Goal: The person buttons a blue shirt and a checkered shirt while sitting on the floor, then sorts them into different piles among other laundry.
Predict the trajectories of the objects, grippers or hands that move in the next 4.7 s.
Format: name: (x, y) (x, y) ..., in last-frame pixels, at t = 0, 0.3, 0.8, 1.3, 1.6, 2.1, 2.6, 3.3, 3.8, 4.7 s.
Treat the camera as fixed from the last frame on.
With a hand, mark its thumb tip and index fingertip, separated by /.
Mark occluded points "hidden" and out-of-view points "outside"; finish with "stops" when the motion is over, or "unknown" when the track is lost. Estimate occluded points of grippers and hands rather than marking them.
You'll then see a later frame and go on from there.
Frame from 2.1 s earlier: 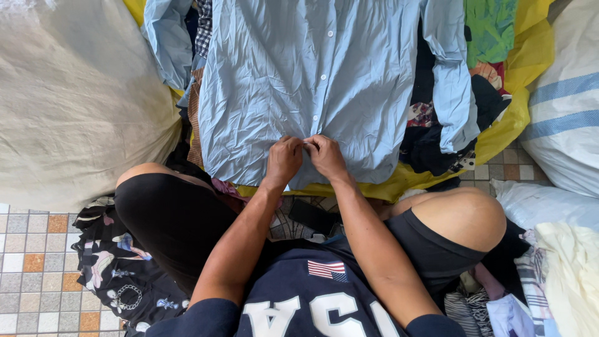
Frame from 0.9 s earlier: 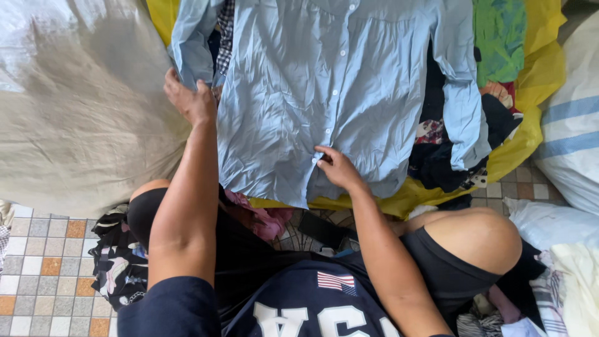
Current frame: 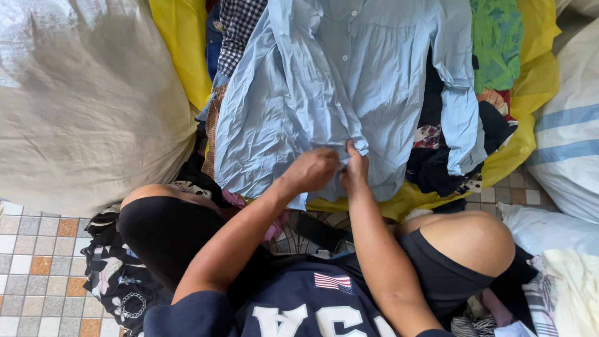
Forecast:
light blue button-up shirt: (328, 84) (330, 87) (329, 86) (332, 88) (331, 85) (330, 91) (328, 95) (328, 92) (346, 128) (346, 40)
left hand: (341, 176)/(348, 166) (318, 148)/(310, 125) (307, 159)/(306, 130) (322, 132)/(318, 119) (312, 116)/(323, 127) (305, 121)/(299, 128) (253, 140)/(221, 131) (229, 143)/(222, 142) (224, 128)/(215, 142) (294, 106)/(296, 67)
right hand: (350, 136)/(350, 143) (366, 135)/(371, 141) (475, 172)/(470, 182) (422, 146)/(435, 144) (312, 154)/(308, 141) (327, 155)/(320, 149) (407, 147)/(430, 150) (405, 149)/(409, 154) (468, 142)/(471, 133) (376, 126)/(391, 86)

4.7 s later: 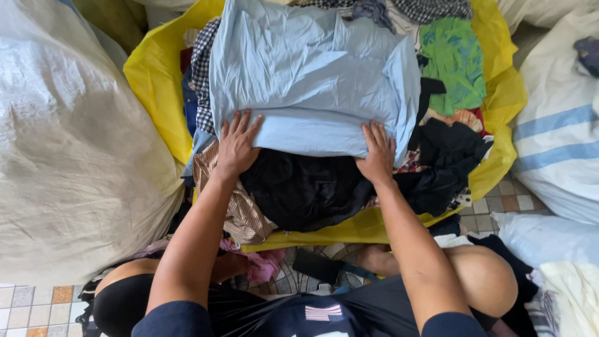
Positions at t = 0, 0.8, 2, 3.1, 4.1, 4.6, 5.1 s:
light blue button-up shirt: (314, 82) (328, 93) outside (109, 333) (110, 284) stops
navy and white checkered shirt: (203, 75) (203, 75) (203, 75) (203, 75) (203, 75) (261, 41) (293, 64)
left hand: (272, 149)/(269, 112) (236, 72)/(247, 59) outside (177, 314)/(132, 317) (239, 114)/(224, 104) (283, 98)/(275, 85) (343, 134)/(346, 123)
right hand: (355, 157)/(363, 119) (416, 74)/(395, 65) (49, 243)/(30, 231) (178, 273)/(163, 249) (288, 114)/(286, 80) (335, 120)/(333, 99) (331, 114)/(327, 64)

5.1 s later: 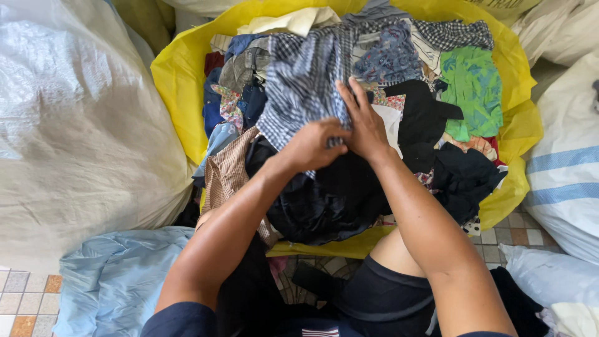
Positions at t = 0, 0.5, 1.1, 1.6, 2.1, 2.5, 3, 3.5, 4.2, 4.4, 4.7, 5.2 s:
navy and white checkered shirt: (307, 84) (335, 85) (334, 88) (360, 108) (354, 142) (314, 164) (310, 145) (311, 146) (322, 151) (321, 151) (323, 153) (320, 148)
left hand: (350, 156)/(354, 144) (338, 176)/(329, 103) (240, 129)/(254, 125) (308, 202)/(323, 201) (294, 208)/(306, 194) (237, 147)/(251, 130) (223, 142)/(195, 133) (214, 158)/(207, 156) (203, 97)/(199, 93) (259, 163)/(231, 189) (259, 179)/(250, 179) (284, 121)/(283, 105)
right hand: (340, 133)/(340, 84) (350, 142)/(352, 141) (340, 156)/(349, 104) (344, 135)/(331, 118) (305, 197)/(291, 178) (355, 192)/(354, 182) (399, 147)/(404, 143) (393, 158)/(407, 160) (461, 129)/(478, 104) (416, 145)/(416, 131) (387, 183)/(386, 171) (379, 126)/(382, 106)

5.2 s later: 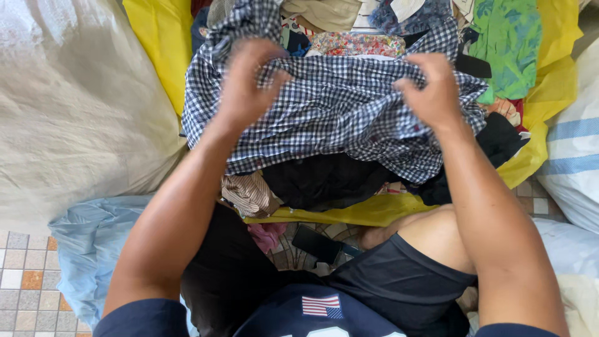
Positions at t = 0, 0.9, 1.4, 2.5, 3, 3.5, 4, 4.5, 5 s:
navy and white checkered shirt: (328, 108) (340, 98) (335, 96) (378, 107) (354, 109) (334, 92) (272, 115) (324, 155) (348, 132)
left hand: (288, 73)/(286, 53) (227, 76)/(226, 76) (219, 42)/(215, 60) (336, 133)/(316, 122) (253, 92)/(267, 76) (166, 49)/(167, 18) outside (270, 68)/(282, 59) (273, 93)/(261, 87)
right hand: (397, 83)/(404, 58) (415, 78)/(410, 76) (375, 101)/(421, 59) (367, 83)/(356, 79) (364, 92)/(363, 85) (470, 57)/(460, 45) (558, 65)/(551, 41) (381, 111)/(396, 68) (429, 67)/(434, 54)

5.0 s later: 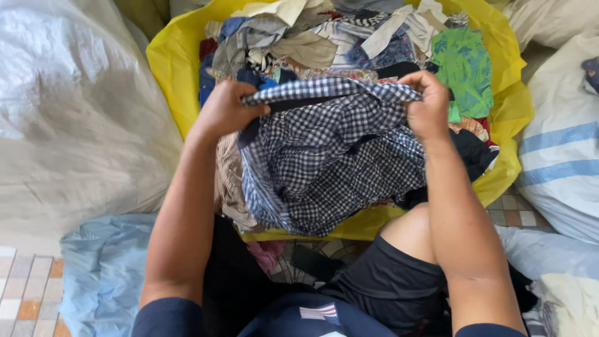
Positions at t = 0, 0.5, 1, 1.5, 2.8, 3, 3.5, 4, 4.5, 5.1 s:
navy and white checkered shirt: (332, 150) (330, 153) (323, 157) (300, 146) (312, 174) (310, 174) (309, 176) (308, 177) (309, 175) (324, 190)
left hand: (268, 119)/(259, 115) (236, 84)/(239, 94) (242, 126)/(237, 95) (149, 87)/(147, 63) (327, 124)/(329, 116) (334, 129)/(336, 118) (331, 128)/(332, 115) (327, 129)/(335, 119) (312, 113)/(324, 107) (305, 216)/(313, 157)
right hand: (395, 96)/(396, 85) (422, 85)/(416, 95) (423, 88)/(422, 89) (484, 91)/(477, 89) (327, 128)/(323, 129) (332, 126)/(332, 117) (330, 124)/(330, 112) (331, 123)/(324, 109) (344, 115)/(331, 106) (329, 152)/(331, 150)

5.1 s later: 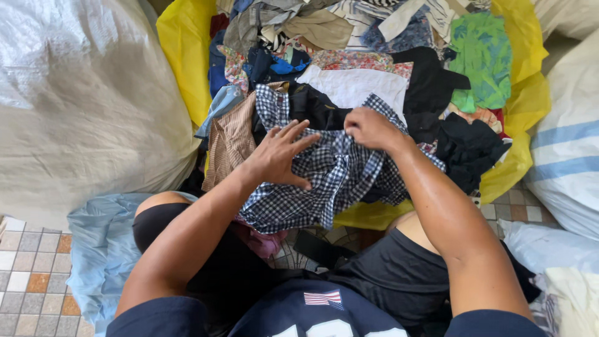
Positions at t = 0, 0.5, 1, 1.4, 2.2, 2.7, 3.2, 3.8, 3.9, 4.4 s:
navy and white checkered shirt: (332, 173) (324, 176) (336, 160) (337, 153) (350, 87) (353, 88) (349, 95) (323, 113) (322, 114) (306, 116)
left hand: (312, 198)/(322, 139) (289, 138)/(292, 137) (308, 177)/(302, 140) (295, 139)/(303, 116) (325, 152)/(312, 162) (278, 127)/(277, 129) (325, 121)/(325, 134) (270, 162)/(270, 159) (234, 152)/(239, 150) (299, 140)/(290, 132)
right hand: (339, 135)/(341, 133) (355, 162)/(337, 141) (388, 100)/(383, 99) (412, 132)/(403, 117) (332, 145)/(347, 151) (385, 149)/(386, 150) (396, 141)/(397, 137) (348, 179)/(357, 176) (354, 193)/(365, 187) (351, 153)/(361, 149)

